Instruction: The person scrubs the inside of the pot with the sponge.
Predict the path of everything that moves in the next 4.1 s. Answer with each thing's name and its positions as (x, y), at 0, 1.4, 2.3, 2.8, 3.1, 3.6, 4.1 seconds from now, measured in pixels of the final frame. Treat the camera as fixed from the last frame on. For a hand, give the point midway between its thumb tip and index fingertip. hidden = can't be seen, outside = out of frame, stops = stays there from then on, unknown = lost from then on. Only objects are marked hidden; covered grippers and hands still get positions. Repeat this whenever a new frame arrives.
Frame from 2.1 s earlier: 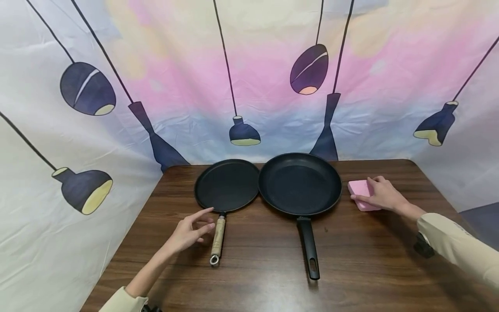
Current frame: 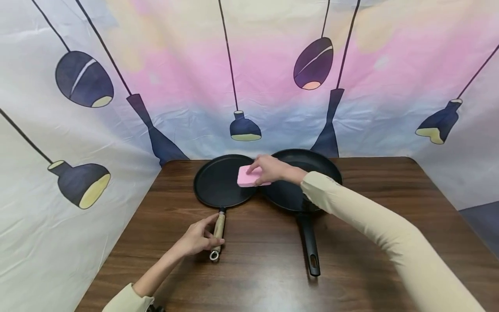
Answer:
pink sponge: (253, 176) (213, 192) (210, 172) (234, 163) (239, 166) (241, 171) (245, 175)
right hand: (245, 180) (205, 195) (205, 175) (226, 166) (232, 170) (235, 174) (241, 178)

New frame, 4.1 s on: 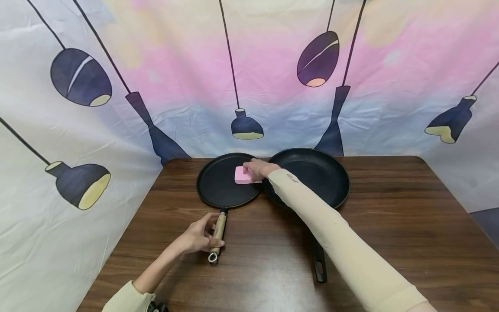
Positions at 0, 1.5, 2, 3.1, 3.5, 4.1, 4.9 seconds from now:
pink sponge: (247, 175) (210, 184) (217, 170) (237, 189) (233, 192) (240, 165) (229, 192)
right hand: (243, 178) (206, 187) (213, 172) (234, 192) (230, 192) (236, 171) (227, 193)

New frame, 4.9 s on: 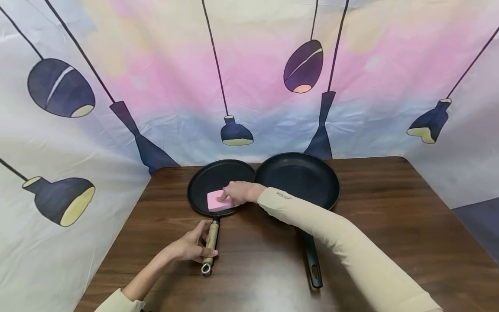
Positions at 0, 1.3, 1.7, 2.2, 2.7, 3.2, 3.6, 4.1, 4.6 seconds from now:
pink sponge: (221, 200) (217, 203) (214, 190) (215, 173) (204, 196) (226, 179) (271, 164) (293, 177) (294, 170)
left hand: (209, 240) (208, 240) (207, 240) (208, 240) (209, 239) (209, 239) (249, 230) (298, 244) (309, 242)
right hand: (218, 201) (216, 205) (210, 193) (209, 177) (203, 198) (224, 185) (267, 168) (287, 178) (289, 171)

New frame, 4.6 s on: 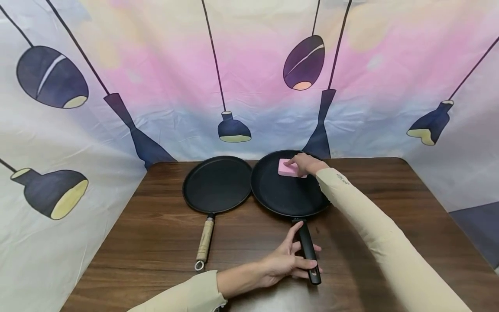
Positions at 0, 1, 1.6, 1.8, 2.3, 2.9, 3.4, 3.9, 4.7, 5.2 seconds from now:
pink sponge: (292, 168) (313, 192) (274, 175) (284, 163) (325, 173) (316, 204) (273, 188) (278, 165) (328, 174) (317, 202)
right hand: (286, 169) (306, 194) (271, 180) (280, 167) (318, 176) (308, 206) (264, 185) (270, 168) (318, 175) (310, 203)

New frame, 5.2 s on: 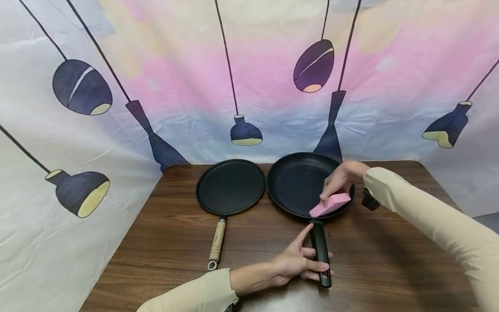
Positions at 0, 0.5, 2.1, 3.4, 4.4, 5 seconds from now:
pink sponge: (330, 205) (286, 187) hidden (296, 164) (350, 187) (309, 204)
right hand: (322, 206) (278, 191) unknown

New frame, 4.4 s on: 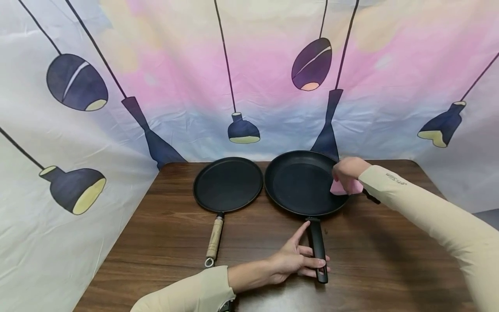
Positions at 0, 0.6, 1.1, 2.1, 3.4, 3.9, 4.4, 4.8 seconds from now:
pink sponge: (346, 185) (306, 202) (282, 172) (300, 201) (300, 200) (294, 171) (319, 188) (296, 200)
right hand: (338, 188) (295, 201) (274, 172) (291, 204) (291, 202) (288, 172) (311, 190) (287, 201)

